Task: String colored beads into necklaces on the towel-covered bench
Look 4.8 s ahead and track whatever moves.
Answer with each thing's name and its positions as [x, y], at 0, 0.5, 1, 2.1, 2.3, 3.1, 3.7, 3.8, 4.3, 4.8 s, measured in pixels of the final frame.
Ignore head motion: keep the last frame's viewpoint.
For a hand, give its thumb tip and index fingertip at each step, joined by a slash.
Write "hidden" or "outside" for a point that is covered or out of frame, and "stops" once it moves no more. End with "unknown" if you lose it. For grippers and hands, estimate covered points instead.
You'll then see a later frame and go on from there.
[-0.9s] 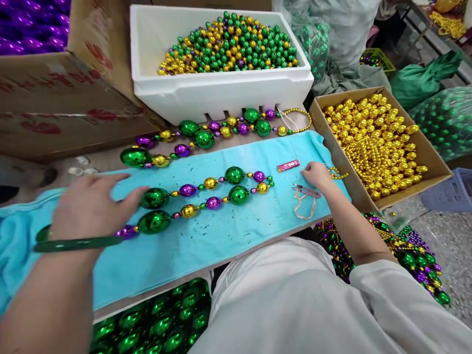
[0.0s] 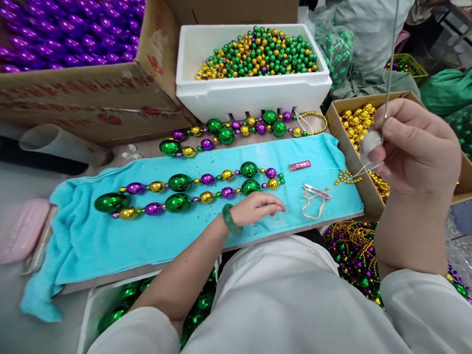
strand of small gold beads: [349, 178] [349, 178] [349, 178] [349, 178] [349, 178] [349, 178] [347, 183] [347, 183] [333, 187] [330, 181]
pink thread snips with cord loop: [317, 193] [317, 193] [317, 193] [311, 190] [320, 192] [335, 186] [346, 145] [340, 142] [371, 117] [355, 171]
left hand: [279, 210]/[283, 214] [297, 206]/[303, 187] [204, 211]/[210, 208] [268, 208]/[271, 204] [298, 197]/[297, 196] [312, 187]/[311, 188] [331, 180]/[334, 174] [333, 175]/[335, 173] [306, 175]/[301, 178] [300, 171]/[297, 174]

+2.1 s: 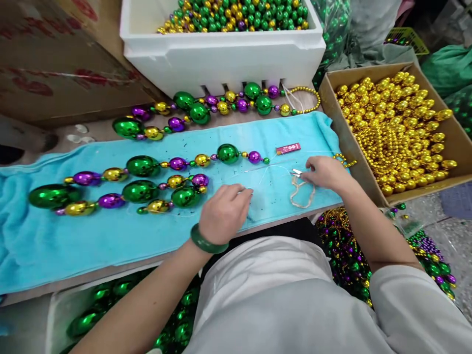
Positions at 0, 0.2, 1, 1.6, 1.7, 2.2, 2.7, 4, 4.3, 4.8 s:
strand of small gold beads: [344, 160] [344, 160] [344, 160] [340, 165] [340, 165] [324, 169] [320, 162] [340, 156] [348, 154] [350, 151]
pink thread snips with cord loop: [301, 176] [311, 178] [327, 171] [337, 107] [328, 99] [372, 76] [350, 151] [321, 162] [311, 169] [297, 194]
left hand: [248, 197]/[253, 192] [284, 184]/[285, 183] [302, 172]/[300, 174] [320, 160]/[325, 153] [323, 154]/[327, 152] [291, 155]/[286, 160] [285, 152]/[282, 156] [301, 164]/[300, 168] [293, 160]/[291, 164] [280, 154]/[279, 157]
right hand: [303, 173]/[306, 170] [312, 180]/[312, 181] [315, 174]/[315, 172] [314, 141]/[329, 135] [306, 134]/[323, 128] [343, 87]/[346, 92] [342, 148]/[339, 155] [316, 160]/[313, 165] [301, 173]/[300, 166] [293, 192]/[295, 186]

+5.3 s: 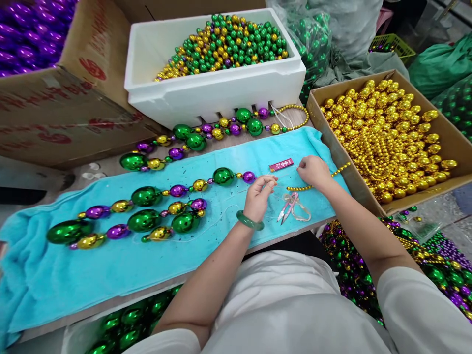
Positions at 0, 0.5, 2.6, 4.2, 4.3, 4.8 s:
strand of small gold beads: [332, 175] [336, 173] [298, 28] hidden [341, 168] [283, 201]
left hand: [275, 183]/[276, 186] [275, 167]/[271, 170] unknown
right hand: [302, 168]/[300, 171] [360, 257]/[360, 262] [386, 147]/[380, 146] [397, 128]/[392, 125] [364, 130]/[357, 128] [287, 174]/[290, 175]

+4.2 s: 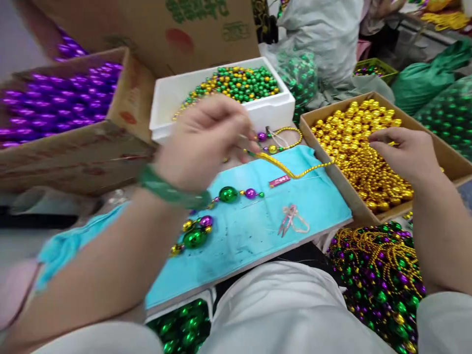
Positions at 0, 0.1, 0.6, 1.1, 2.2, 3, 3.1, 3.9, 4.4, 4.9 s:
strand of small gold beads: [301, 175] [300, 183] [281, 207] [284, 206] [297, 199] stops
left hand: [245, 116]/[245, 119] [272, 147]/[270, 151] [253, 191]/[256, 189] [272, 232]/[274, 232] [259, 211]/[259, 211] [258, 212]/[262, 211] [256, 209]/[260, 208] [260, 208]/[260, 209] [265, 214]/[266, 215] [261, 210]/[262, 210]
right hand: [368, 143]/[365, 141] [335, 150]/[330, 148] [278, 189]/[281, 189] [290, 189]/[295, 191] [258, 212]/[262, 213] [258, 208]/[262, 210] [257, 209]/[261, 212] [260, 210]/[262, 207] [260, 210]/[264, 211] [267, 194]/[269, 195]

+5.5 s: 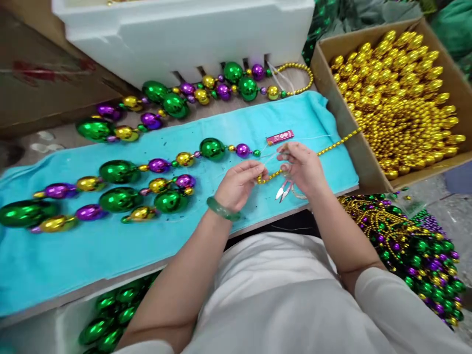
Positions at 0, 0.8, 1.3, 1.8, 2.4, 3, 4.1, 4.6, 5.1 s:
left hand: [266, 166]/[264, 168] [272, 166]/[275, 170] [270, 161]/[269, 162] [268, 159]/[265, 160] [274, 164]/[273, 164] [272, 175]/[271, 169] [274, 170]/[273, 170] [269, 166]/[269, 167] [266, 166]/[268, 168]
right hand: [286, 140]/[283, 148] [276, 171]/[270, 169] [282, 162]/[280, 170] [275, 171]/[268, 172] [275, 170]/[270, 174] [286, 157]/[285, 163] [277, 164]/[273, 169] [271, 165]/[270, 168] [266, 164]/[265, 158]

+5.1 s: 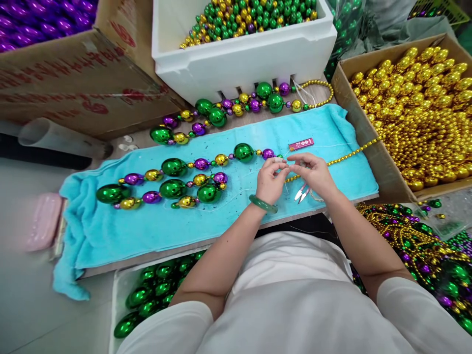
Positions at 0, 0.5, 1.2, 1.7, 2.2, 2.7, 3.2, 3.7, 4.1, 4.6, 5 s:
strand of small gold beads: [335, 161] [335, 161] [333, 164] [333, 162] [332, 165] [336, 163] [338, 161] [313, 168] [313, 167] [320, 163] [318, 161]
left hand: [290, 168]/[292, 170] [287, 166]/[289, 170] [283, 165]/[284, 167] [286, 166]/[287, 167] [286, 166]/[288, 169] [286, 170]/[288, 173] [284, 169]/[285, 173] [263, 167]/[259, 168] [251, 183]/[251, 185] [324, 152]/[328, 149] [328, 149]/[328, 159]
right hand: [290, 167]/[289, 161] [290, 167]/[292, 170] [295, 170]/[292, 172] [290, 172]/[286, 170] [292, 170]/[289, 173] [304, 166]/[301, 167] [306, 162]/[302, 164] [341, 161]/[335, 161] [332, 164]/[326, 162] [329, 163]/[321, 152] [330, 161]/[320, 147]

